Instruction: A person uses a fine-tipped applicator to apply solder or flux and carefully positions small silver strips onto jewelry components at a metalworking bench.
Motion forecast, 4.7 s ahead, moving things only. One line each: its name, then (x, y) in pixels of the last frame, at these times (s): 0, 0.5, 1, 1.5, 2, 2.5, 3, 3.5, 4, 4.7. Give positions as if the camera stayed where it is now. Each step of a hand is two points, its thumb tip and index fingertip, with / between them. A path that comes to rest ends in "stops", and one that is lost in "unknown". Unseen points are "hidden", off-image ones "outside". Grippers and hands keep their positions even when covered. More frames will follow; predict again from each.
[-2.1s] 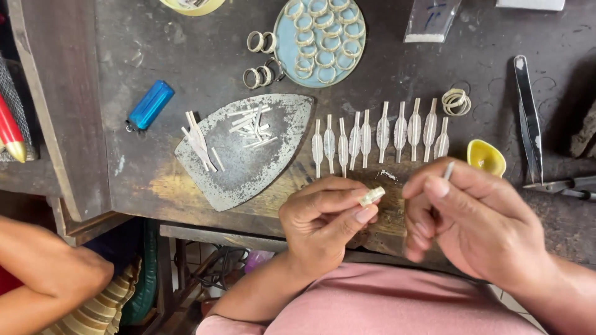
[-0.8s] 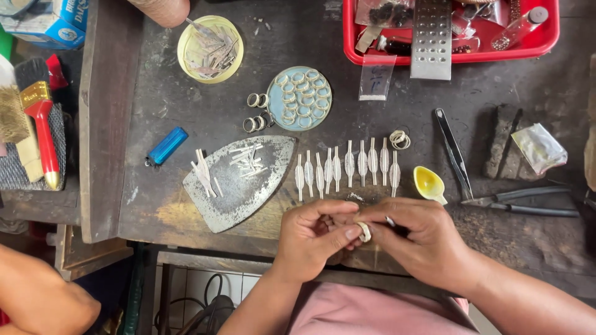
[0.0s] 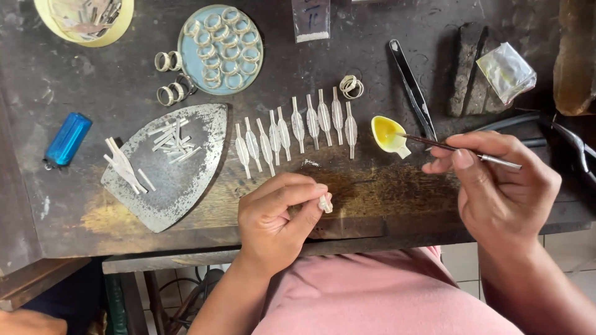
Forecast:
thin brown brush with silver end: (458, 151) (448, 141) (449, 142) (447, 144) (458, 145) (407, 191) (391, 192) (399, 187) (401, 186) (405, 185)
left hand: (324, 196)/(324, 191) (326, 194)/(324, 185) (322, 191)/(325, 185) (322, 195)/(326, 191) (321, 200)/(325, 196) (318, 196)/(325, 195) (319, 194)/(328, 196) (320, 198)/(324, 195) (318, 198)/(319, 196) (322, 207)/(313, 212)
right hand: (459, 152)/(456, 145) (446, 132)/(443, 133) (449, 132)/(446, 132) (446, 138)/(442, 136) (464, 142)/(460, 138) (413, 189)/(400, 185) (395, 191)/(385, 184) (406, 184)/(395, 179) (409, 182)/(397, 179) (412, 181)/(400, 179)

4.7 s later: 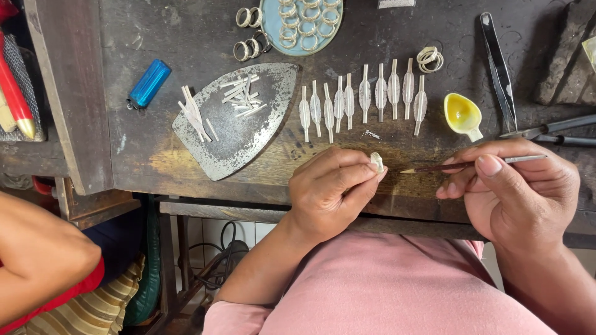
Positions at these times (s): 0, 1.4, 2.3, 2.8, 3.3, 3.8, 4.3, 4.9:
silver ring: (376, 162) (386, 170) (394, 165) (385, 164) (389, 163) (387, 180) stops
dark metal tweezers: (499, 73) (499, 73) (499, 73) (545, 137) (527, 196) (501, 212) (483, 216) (480, 218)
left hand: (383, 171)/(374, 174) (388, 176)/(382, 180) (393, 171)/(389, 172) (378, 169)/(384, 170) (382, 171)/(383, 170) (382, 172)/(389, 167) stops
right hand: (483, 159)/(468, 157) (451, 201)/(456, 177) (532, 114)/(538, 95) (524, 143)/(540, 95) (469, 190)/(478, 171) (456, 210)/(453, 202) (432, 204)/(441, 194) (424, 206)/(438, 196)

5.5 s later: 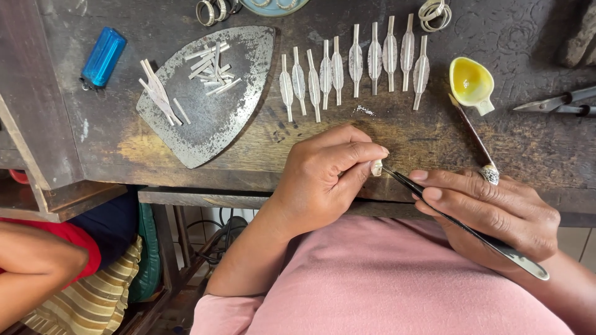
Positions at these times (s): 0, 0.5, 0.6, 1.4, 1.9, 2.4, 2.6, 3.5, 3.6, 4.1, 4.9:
dark metal tweezers: (466, 223) (459, 227) (455, 224) (489, 175) (510, 174) (533, 183) (523, 184) (493, 176) stops
left hand: (375, 157)/(386, 152) (372, 156)/(384, 153) (371, 157)/(385, 155) (371, 157)/(383, 153) (371, 155)/(379, 151) (371, 157)/(379, 152) (383, 168)/(382, 160) (395, 183)/(384, 178) (396, 184)/(384, 179) (394, 183)/(383, 181) (395, 178)/(385, 178)
right hand: (413, 198)/(431, 193) (411, 197)/(427, 195) (413, 196)/(426, 194) (431, 172)/(439, 153) (449, 161)/(458, 153) (479, 177)/(473, 160) (484, 187)/(471, 163) (456, 188)/(449, 163) stops

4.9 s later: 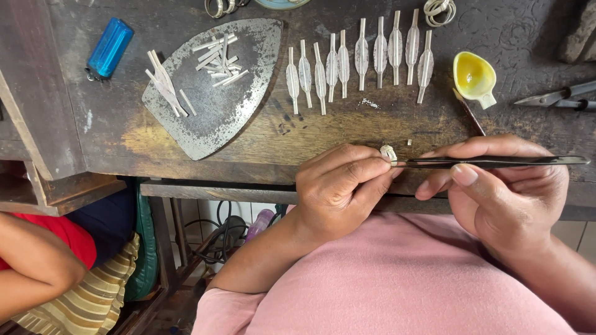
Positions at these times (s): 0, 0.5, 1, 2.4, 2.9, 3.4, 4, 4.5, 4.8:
silver ring: (388, 154) (389, 158) (388, 159) (388, 159) (388, 159) (390, 167) (386, 176) stops
dark metal tweezers: (492, 162) (501, 159) (485, 159) (484, 156) (480, 156) (535, 168) (489, 160) (484, 164) (484, 167)
left hand: (398, 165)/(389, 164) (400, 174)/(385, 173) (397, 174)/(384, 173) (397, 175)/(385, 173) (397, 176)/(386, 173) (382, 164)/(382, 155) (378, 163)/(393, 159) (378, 163)/(393, 162) (378, 164)/(393, 164)
right hand: (457, 175)/(451, 151) (474, 177)/(461, 153) (459, 171)/(447, 154) (467, 169)/(449, 149) (462, 168)/(446, 150) (531, 180)/(503, 156) (469, 178)/(455, 152) (457, 181)/(447, 156) (458, 184)/(448, 158)

